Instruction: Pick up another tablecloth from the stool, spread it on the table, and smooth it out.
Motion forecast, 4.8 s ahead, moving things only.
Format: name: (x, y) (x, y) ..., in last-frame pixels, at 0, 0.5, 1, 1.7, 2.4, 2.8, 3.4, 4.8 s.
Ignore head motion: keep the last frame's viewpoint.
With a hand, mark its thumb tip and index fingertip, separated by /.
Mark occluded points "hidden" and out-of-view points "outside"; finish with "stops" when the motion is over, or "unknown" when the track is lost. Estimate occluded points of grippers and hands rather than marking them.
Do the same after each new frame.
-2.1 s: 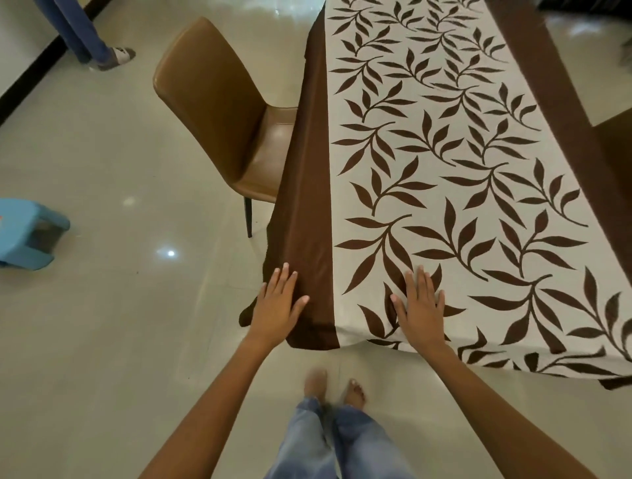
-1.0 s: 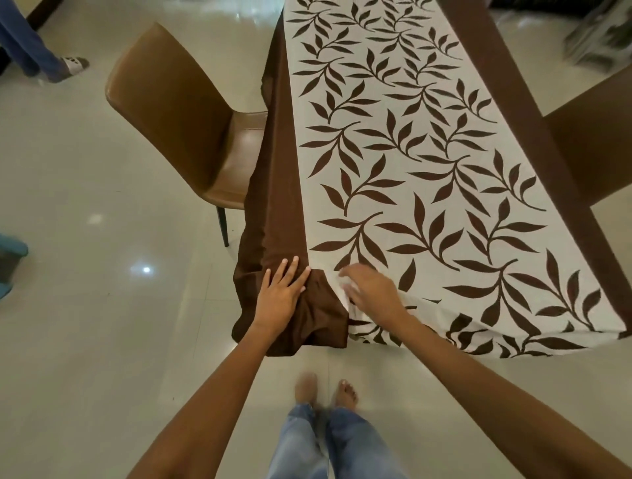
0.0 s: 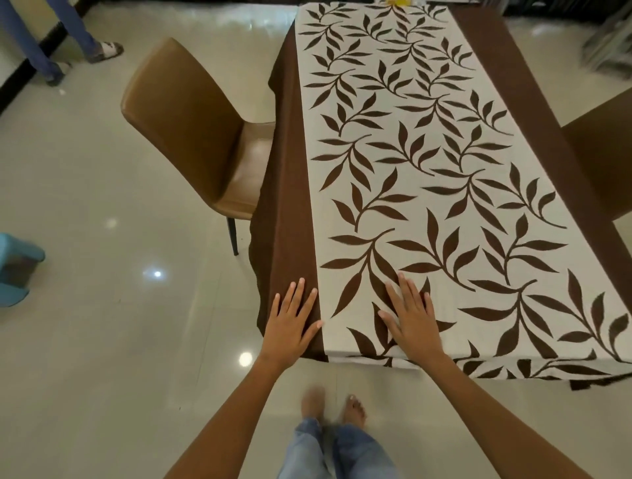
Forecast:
brown and white leaf-patterned tablecloth: (427, 173) (428, 169) (412, 161) (402, 150) (427, 137) (427, 137) (427, 137) (440, 109)
left hand: (320, 318)/(312, 286) (338, 287)/(325, 262) (349, 290)/(335, 264) (480, 303)/(465, 283) outside outside outside (502, 37)/(485, 43)
right hand: (383, 309)/(391, 281) (354, 294)/(360, 269) (430, 294)/(437, 271) outside/(622, 323) outside outside outside (481, 22)/(464, 16)

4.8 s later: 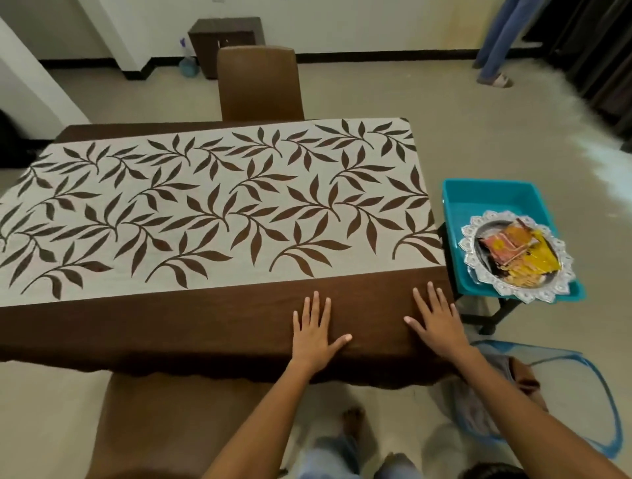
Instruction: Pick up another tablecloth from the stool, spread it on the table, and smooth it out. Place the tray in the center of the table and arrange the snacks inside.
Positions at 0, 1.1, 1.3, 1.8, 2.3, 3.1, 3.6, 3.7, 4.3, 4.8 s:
brown and white leaf-patterned tablecloth: (202, 217) (218, 225) (218, 224) (215, 227) (216, 225) (210, 230) (236, 227) (168, 226) stops
left hand: (349, 332)/(325, 295) (340, 336)/(310, 303) (339, 349)/(310, 314) (344, 335)/(309, 304) (345, 336)/(309, 304) (352, 326)/(333, 298) (372, 320)/(364, 300) (391, 309)/(388, 294) (496, 236)/(491, 220) (486, 237)/(477, 222)
right hand: (407, 316)/(417, 286) (414, 331)/(420, 301) (414, 342)/(422, 310) (404, 333)/(417, 300) (411, 336)/(417, 303) (388, 322)/(398, 294) (436, 328)/(438, 305) (448, 319)/(450, 304) (556, 272)/(563, 271) (551, 277)/(572, 271)

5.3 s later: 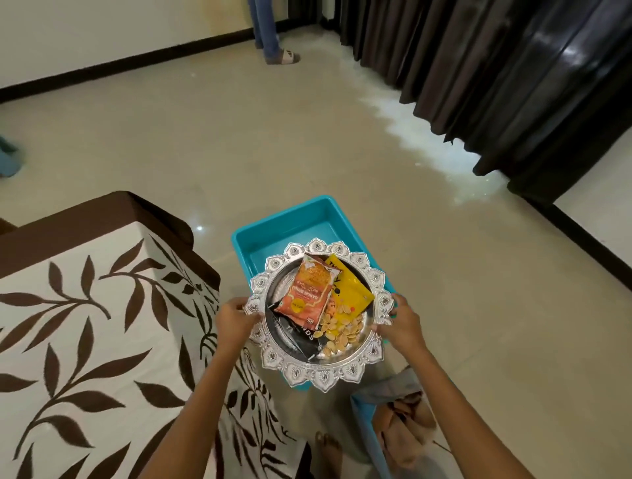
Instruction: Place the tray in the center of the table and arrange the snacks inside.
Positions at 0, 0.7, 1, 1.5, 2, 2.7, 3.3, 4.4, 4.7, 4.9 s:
ornate silver tray with snack packets: (319, 312) outside outside outside outside outside stops
handful of tan snack crumbs: (342, 338) outside outside outside outside hidden hidden outside outside outside
left hand: (262, 313)/(255, 301) outside unknown
right hand: (369, 327)/(385, 297) outside outside outside outside outside unknown

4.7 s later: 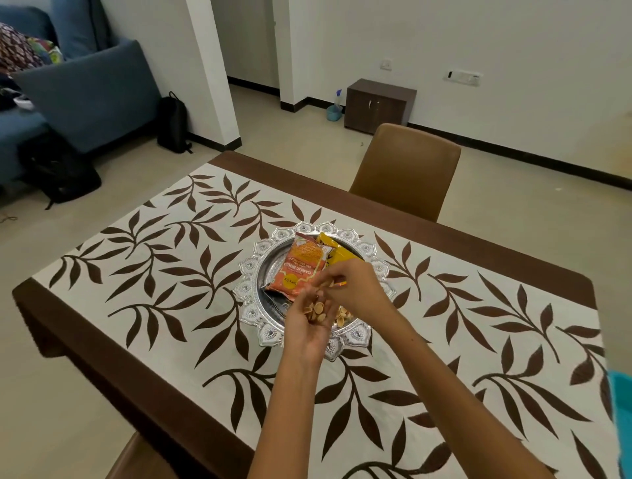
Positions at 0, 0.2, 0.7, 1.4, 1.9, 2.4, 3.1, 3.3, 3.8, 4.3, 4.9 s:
handful of tan snack crumbs: (316, 311) (317, 305) (287, 315) (297, 325) (298, 318) (298, 323) (314, 301) (309, 300) (294, 314) (301, 316) (281, 312)
left hand: (314, 289)/(323, 284) (312, 286)/(324, 282) (282, 294)/(299, 289) (293, 305)/(312, 297) (294, 300)/(313, 292) (294, 306)/(314, 299) (310, 285)/(321, 280) (307, 282)/(319, 278) (290, 298)/(308, 289) (296, 303)/(312, 294) (280, 296)/(294, 288)
right hand: (325, 291)/(314, 283) (324, 293)/(319, 284) (330, 283)/(327, 275) (332, 290)/(329, 290) (325, 278)/(328, 277) (340, 309)/(335, 301) (317, 289)/(307, 282) (335, 273)/(324, 266) (335, 317)/(326, 307) (331, 290)/(327, 289) (323, 320)/(339, 305)

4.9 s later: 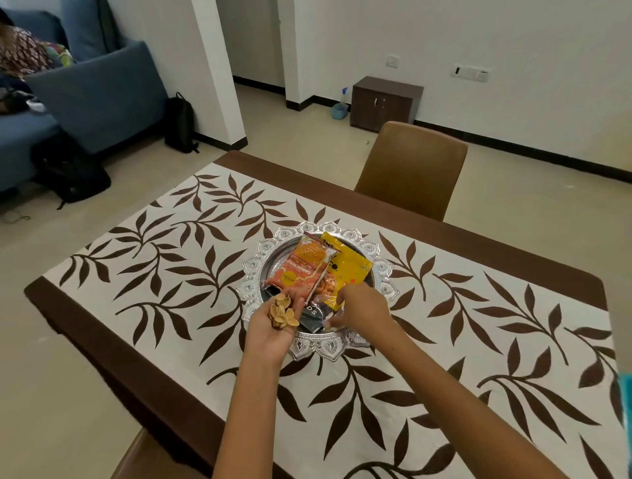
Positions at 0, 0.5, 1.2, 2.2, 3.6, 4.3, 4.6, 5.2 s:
handful of tan snack crumbs: (282, 312) (285, 318) (304, 312) (309, 310) (291, 315) (285, 314) (284, 316) (307, 318)
left hand: (281, 296)/(295, 289) (284, 302)/(298, 294) (302, 295)/(319, 293) (307, 292)/(318, 289) (286, 300)/(302, 293) (279, 296)/(296, 290) (279, 298)/(296, 293) (305, 297)/(315, 294)
right hand: (325, 320)/(341, 306) (328, 314)/(340, 304) (336, 298)/(338, 293) (312, 289)/(306, 284) (302, 288)/(297, 287) (340, 301)/(336, 289) (327, 302)/(324, 300) (309, 305)/(300, 302)

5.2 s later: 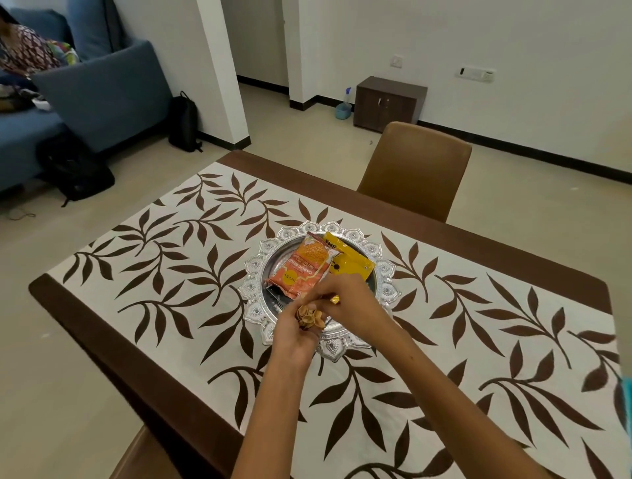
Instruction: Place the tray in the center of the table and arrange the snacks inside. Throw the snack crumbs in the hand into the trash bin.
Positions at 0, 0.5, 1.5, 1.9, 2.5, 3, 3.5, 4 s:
handful of tan snack crumbs: (309, 317) (301, 317) (304, 317) (315, 319) (460, 447) outside hidden hidden
left hand: (308, 297)/(317, 293) (298, 300)/(315, 295) (306, 301)/(321, 296) (307, 302)/(322, 294) (455, 415)/(482, 417) outside unknown
right hand: (312, 305)/(303, 301) (336, 312)/(344, 312) (312, 309)/(312, 309) (365, 299)/(351, 288) (521, 452)/(501, 425) outside unknown

